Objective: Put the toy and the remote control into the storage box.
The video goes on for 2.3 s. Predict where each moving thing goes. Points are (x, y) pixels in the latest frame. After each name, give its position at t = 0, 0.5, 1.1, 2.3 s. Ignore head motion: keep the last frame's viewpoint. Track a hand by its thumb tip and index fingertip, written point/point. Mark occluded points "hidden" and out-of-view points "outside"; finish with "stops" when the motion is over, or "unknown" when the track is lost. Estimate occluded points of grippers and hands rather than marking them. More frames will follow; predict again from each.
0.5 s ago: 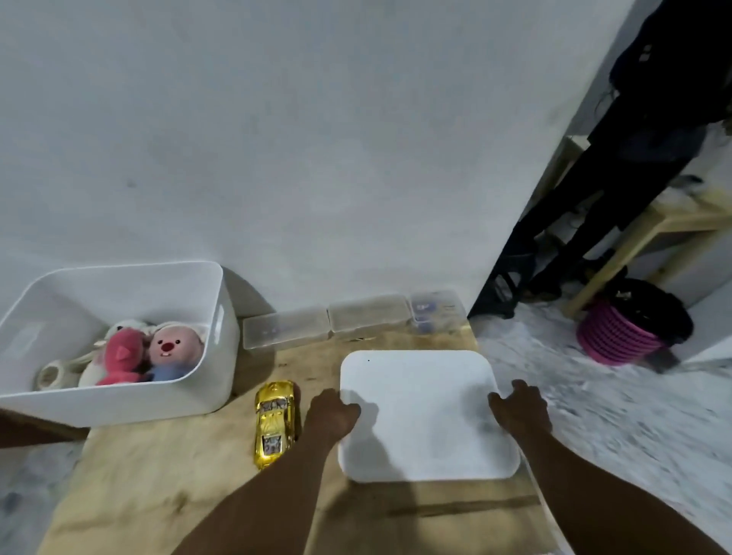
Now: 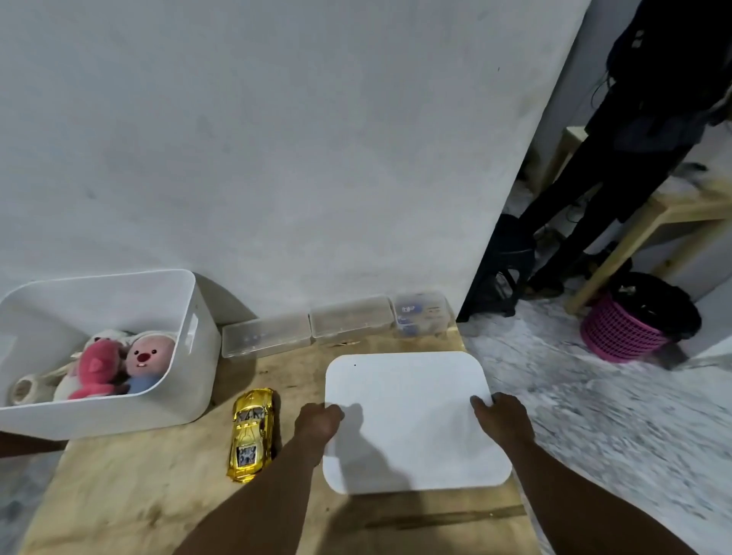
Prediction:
white storage box lid: (414, 421) (372, 353) (79, 315) (76, 339)
left hand: (339, 413)/(332, 415) (262, 345)/(275, 344) outside outside
right hand: (475, 397)/(485, 413) (456, 314)/(463, 335) (198, 275)/(210, 299) (174, 313)/(195, 315)

